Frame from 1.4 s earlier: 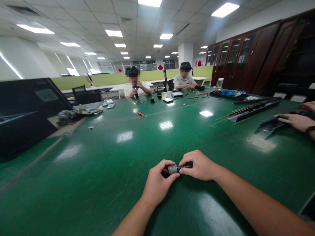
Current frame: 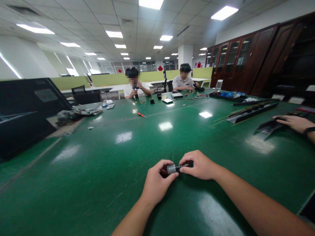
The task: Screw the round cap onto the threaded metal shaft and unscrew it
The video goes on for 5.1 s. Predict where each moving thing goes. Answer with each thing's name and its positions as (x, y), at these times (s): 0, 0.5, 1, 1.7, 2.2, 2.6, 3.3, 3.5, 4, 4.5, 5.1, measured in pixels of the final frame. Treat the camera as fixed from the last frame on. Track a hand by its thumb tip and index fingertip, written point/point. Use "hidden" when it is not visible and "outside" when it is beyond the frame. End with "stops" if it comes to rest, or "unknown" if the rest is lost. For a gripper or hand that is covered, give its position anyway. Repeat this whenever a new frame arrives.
threaded metal shaft with round silver cap: (172, 168) (172, 169) (171, 168) (171, 167) (170, 167) (170, 166) (170, 166) (169, 166) (169, 166) (168, 166) (165, 165)
left hand: (176, 173)/(174, 166) (176, 173)/(173, 165) (176, 172)/(172, 165) (175, 172)/(172, 164) (175, 171)/(171, 163) (174, 170)/(171, 163) (174, 170)/(170, 162) (174, 170)/(170, 163) (173, 169)/(169, 162) (173, 169)/(169, 162) (170, 165)/(159, 171)
right hand: (181, 170)/(179, 168) (181, 169)/(180, 168) (182, 169)/(180, 167) (183, 168)/(181, 166) (183, 167)/(182, 166) (184, 167)/(182, 166) (184, 166)/(183, 164) (184, 166)/(183, 164) (185, 165)/(183, 163) (186, 165)/(184, 163) (183, 169)/(182, 168)

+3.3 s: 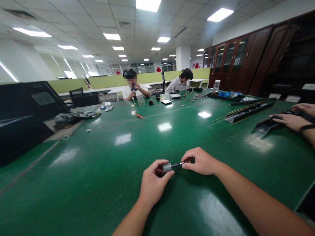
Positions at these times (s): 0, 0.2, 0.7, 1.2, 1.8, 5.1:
left hand: (172, 171)/(169, 164) (172, 171)/(169, 164) (172, 171)/(168, 163) (172, 170)/(168, 163) (168, 167)/(158, 173) unknown
right hand: (183, 167)/(182, 165) (183, 166)/(182, 165) (183, 165)/(182, 164) (184, 165)/(183, 164) (182, 170)/(181, 169) (185, 192)/(173, 180)

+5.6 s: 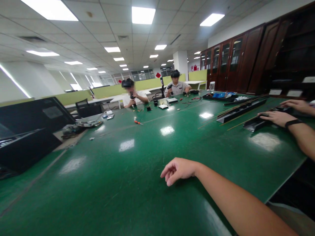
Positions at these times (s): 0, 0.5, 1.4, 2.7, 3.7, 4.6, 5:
threaded metal shaft with round silver cap: hidden (125, 186) (156, 172) (158, 174) stops
right hand: (169, 189)/(161, 180) (169, 179)/(163, 171) (169, 171)/(160, 160) (165, 176)/(162, 174) (165, 175)/(164, 173) (167, 174)/(165, 172) (167, 174)/(166, 171)

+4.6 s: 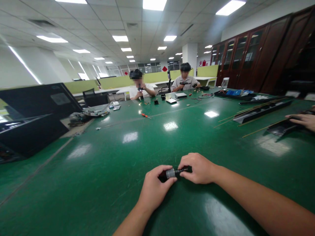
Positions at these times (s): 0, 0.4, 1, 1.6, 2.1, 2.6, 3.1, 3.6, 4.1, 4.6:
right hand: (182, 175)/(179, 172) (182, 175)/(180, 171) (182, 175)/(181, 171) (183, 175)/(182, 171) (183, 174)/(182, 171) (183, 173)/(182, 170) (183, 172)/(183, 169) (183, 172)/(183, 169) (184, 171)/(184, 169) (186, 168)/(186, 166)

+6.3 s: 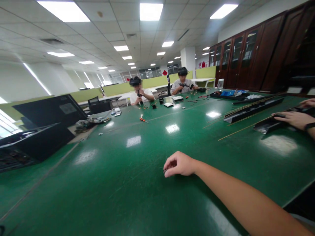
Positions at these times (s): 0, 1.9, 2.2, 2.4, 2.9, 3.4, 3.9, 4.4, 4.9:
right hand: (165, 178)/(164, 173) (173, 177)/(167, 169) (173, 177)/(166, 170) (173, 177)/(166, 170) (172, 173)/(167, 166) (174, 167)/(167, 158) (170, 169)/(167, 165) (167, 168)/(166, 167) (167, 167)/(167, 168)

